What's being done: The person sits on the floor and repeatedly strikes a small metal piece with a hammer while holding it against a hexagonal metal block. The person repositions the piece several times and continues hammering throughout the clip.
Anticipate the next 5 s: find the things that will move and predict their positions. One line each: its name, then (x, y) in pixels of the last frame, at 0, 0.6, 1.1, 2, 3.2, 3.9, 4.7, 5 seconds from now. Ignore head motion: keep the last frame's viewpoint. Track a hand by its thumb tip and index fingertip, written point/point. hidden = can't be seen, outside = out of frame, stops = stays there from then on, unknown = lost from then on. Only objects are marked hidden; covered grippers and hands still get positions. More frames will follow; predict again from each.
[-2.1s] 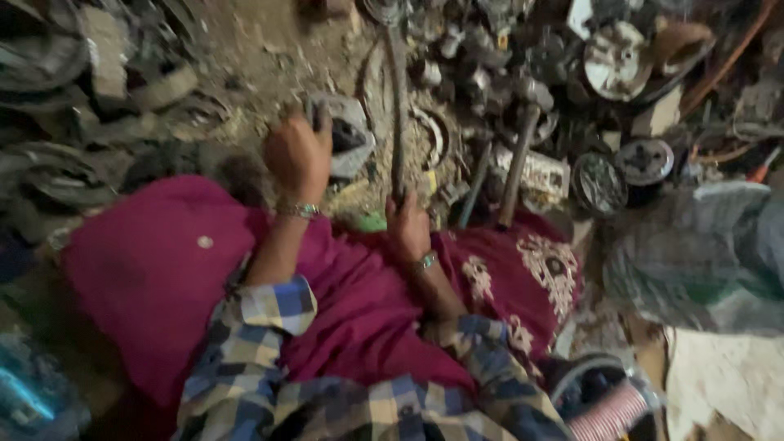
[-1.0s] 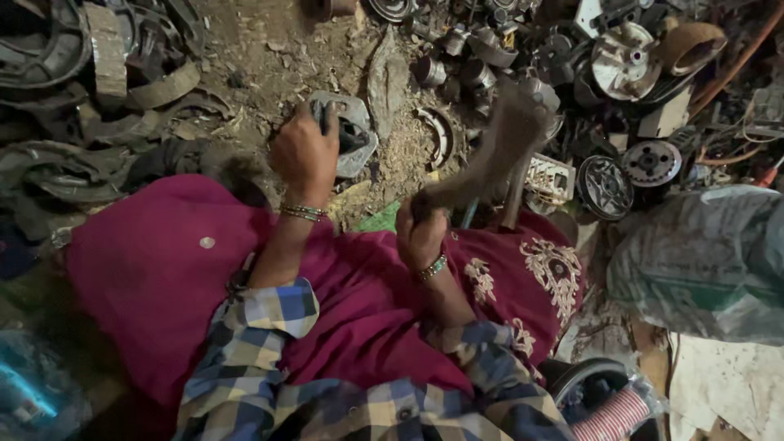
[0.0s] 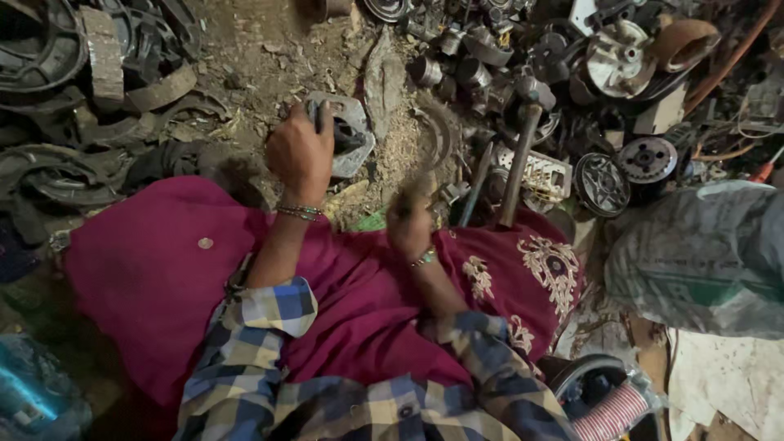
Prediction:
curved machete-like blade: (426, 165) (369, 141) (379, 138) (373, 137) (471, 159) (376, 138) (373, 132) (434, 126)
left hand: (325, 106)/(303, 118) (328, 102)/(310, 115) (327, 104)/(306, 111) (330, 103)/(312, 103) (333, 110)/(310, 115) (335, 110)/(315, 101) (335, 106)/(308, 108) (338, 112)/(310, 115)
right hand: (392, 198)/(400, 193) (379, 206)/(390, 196) (382, 198)/(396, 187) (381, 205)/(393, 193) (399, 199)/(417, 187) (378, 202)/(393, 193) (382, 201)/(392, 196) (394, 202)/(412, 191)

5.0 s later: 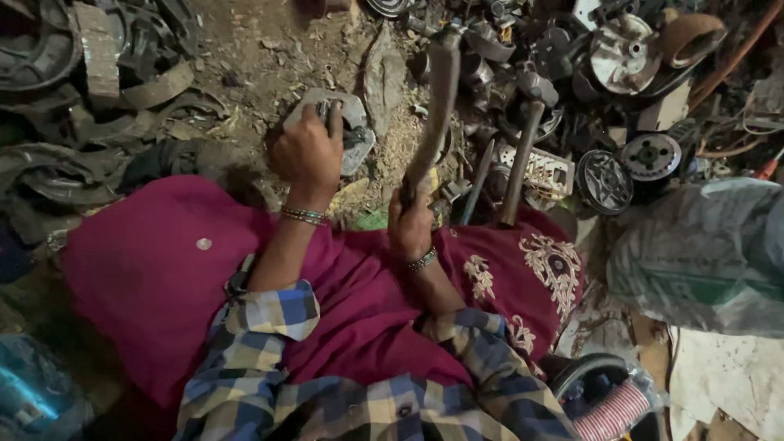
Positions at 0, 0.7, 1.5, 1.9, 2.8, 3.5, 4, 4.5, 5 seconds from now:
curved machete-like blade: (435, 123) (386, 135) (435, 119) (388, 129) (435, 135) (400, 123) (415, 108) (418, 103) (414, 114)
left hand: (337, 109)/(309, 112) (336, 109)/(310, 113) (326, 104)/(304, 102) (336, 118)/(316, 127) (335, 118)/(316, 129) (335, 117)/(315, 132) (336, 117)/(316, 127) (341, 120)/(324, 132) (339, 120)/(320, 133)
right hand: (395, 200)/(412, 189) (378, 202)/(396, 190) (392, 193)/(408, 179) (375, 208)/(390, 194) (391, 204)/(401, 196) (388, 201)/(400, 191) (393, 196)/(408, 188) (389, 197)/(402, 185) (387, 197)/(399, 191)

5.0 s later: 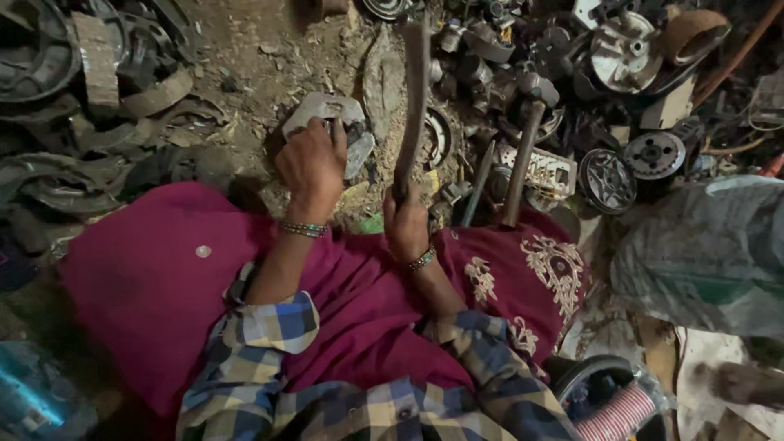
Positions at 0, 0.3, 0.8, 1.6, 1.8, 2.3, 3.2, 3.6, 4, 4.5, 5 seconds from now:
curved machete-like blade: (414, 116) (396, 124) (409, 101) (395, 124) (415, 109) (389, 132) (400, 183) stops
bent dark metal lever: (328, 127) (319, 122) (318, 121) (317, 115) (323, 122) (316, 116) (324, 114) (334, 135) (341, 132) stops
black rubber strip: hidden hidden hidden hidden hidden hidden (379, 148) (393, 171) (386, 177) stops
left hand: (339, 123)/(321, 136) (333, 119)/(313, 141) (332, 110)/(313, 127) (329, 112)/(311, 120) (333, 114)/(312, 126) (329, 107)/(308, 112) (277, 79)/(279, 118) (305, 93)/(299, 105) (307, 103)/(313, 113) (301, 97)/(306, 110) (301, 97)/(310, 112)
right hand: (388, 199)/(401, 192) (388, 200)/(401, 188) (394, 196)/(407, 185) (387, 196)/(408, 176) (393, 188)/(404, 179) (390, 185)/(403, 182) (380, 133)/(372, 108) (391, 160)/(376, 143) (399, 135)/(389, 131) (390, 114)/(384, 97) (375, 145)/(360, 134)

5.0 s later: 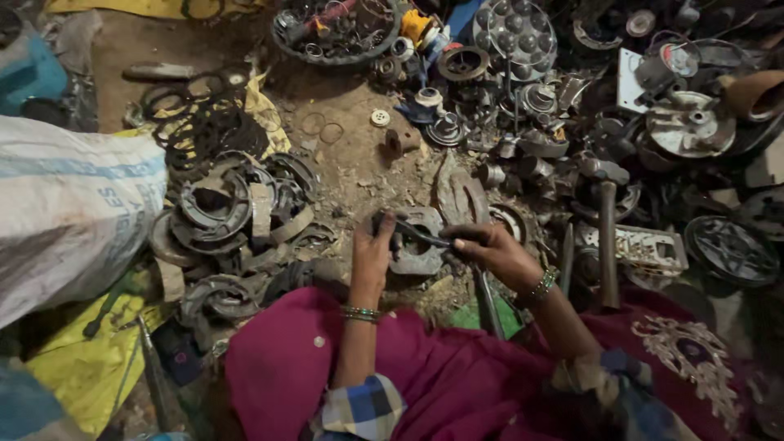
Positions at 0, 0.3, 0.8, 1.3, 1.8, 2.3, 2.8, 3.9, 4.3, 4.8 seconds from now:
bent dark metal lever: (423, 236) (421, 234) (427, 236) (431, 234) (431, 234) (440, 230) (456, 236) (495, 231) outside hidden
left hand: (389, 214)/(397, 226) (379, 212)/(401, 216) (387, 217)/(384, 232) (396, 212)/(408, 214) (400, 213)/(411, 212) (410, 214)/(408, 202) (406, 227)/(400, 219) (399, 231)/(399, 233) (393, 236)/(394, 235) (408, 239)/(409, 238)
right hand: (455, 245)/(441, 237) (460, 246)/(446, 240) (465, 246)/(457, 251) (467, 243)/(454, 239) (466, 248)/(454, 243) (467, 260)/(462, 251) (473, 265)/(468, 274) (496, 262)/(488, 263) outside/(782, 224) outside

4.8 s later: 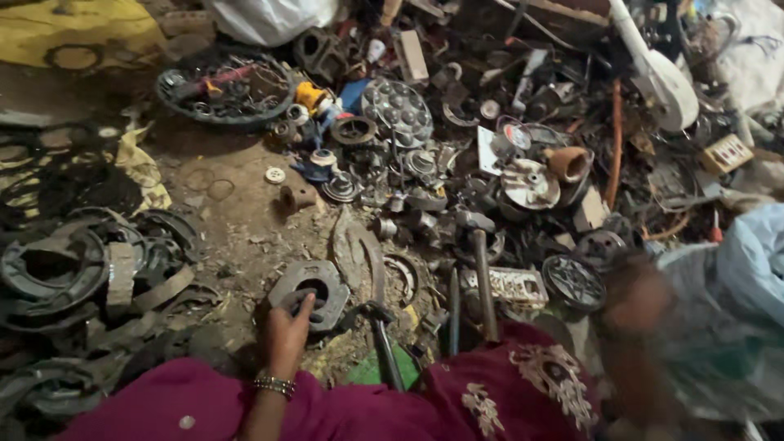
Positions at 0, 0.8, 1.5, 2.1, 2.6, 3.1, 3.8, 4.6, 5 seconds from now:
curved brake shoe: (407, 276) (407, 276) (407, 276) (407, 276) (407, 276) (411, 276) (343, 294) (334, 286) (337, 285)
black rubber strip: (368, 311) (368, 311) (368, 311) (368, 311) (368, 311) (370, 311) (378, 315) (370, 301) (395, 263)
left hand: (311, 297)/(312, 296) (332, 298)/(333, 297) (359, 322)/(354, 310) (353, 318)/(348, 305) (356, 328)/(357, 317) (357, 323)/(354, 311) (356, 315)/(352, 305) (338, 323)/(320, 295) (339, 330)/(325, 301)
right hand: (634, 245)/(619, 238) (640, 327)/(592, 305) (420, 295)/(433, 279) (549, 375)/(482, 310) (415, 310)/(430, 288) (425, 298)/(430, 296) (383, 331)/(380, 316) (381, 331)/(391, 307) (443, 295)/(457, 281)

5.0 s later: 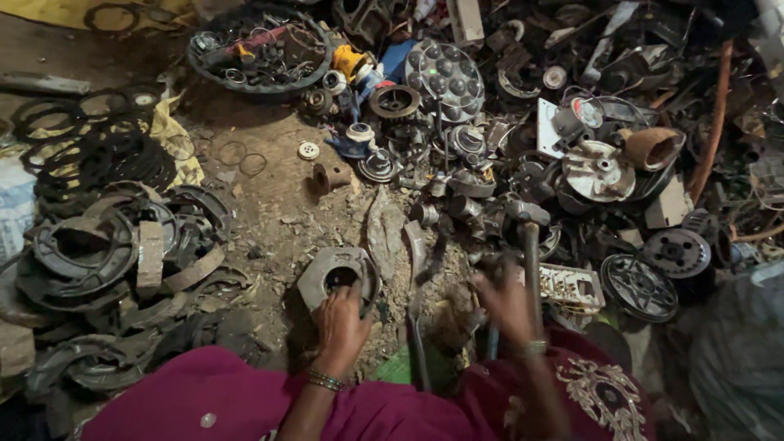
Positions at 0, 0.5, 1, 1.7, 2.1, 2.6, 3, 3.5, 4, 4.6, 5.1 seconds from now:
wooden-handled hammer: (530, 260) (524, 261) (501, 250) (522, 269) (457, 280) (478, 277) (416, 294) (428, 284) (503, 249) (509, 235) (457, 258)
left hand: (369, 311)/(357, 282) (371, 308)/(360, 282) (366, 313)/(355, 286) (352, 305)/(352, 276) (368, 305)/(358, 275) (368, 304)/(361, 271) (364, 295)/(359, 262) (369, 303)/(363, 274) (366, 303)/(361, 270) (367, 299)/(362, 266) (364, 304)/(357, 264)
right hand: (481, 283)/(497, 269) (524, 278)/(530, 275) (482, 254)/(509, 255) (513, 259)/(511, 260) (439, 316)/(461, 279) (450, 319)/(474, 288) (411, 321)/(431, 280) (423, 316)/(436, 269) (459, 287)/(483, 267) (461, 271)/(491, 250) (444, 302)/(461, 281)

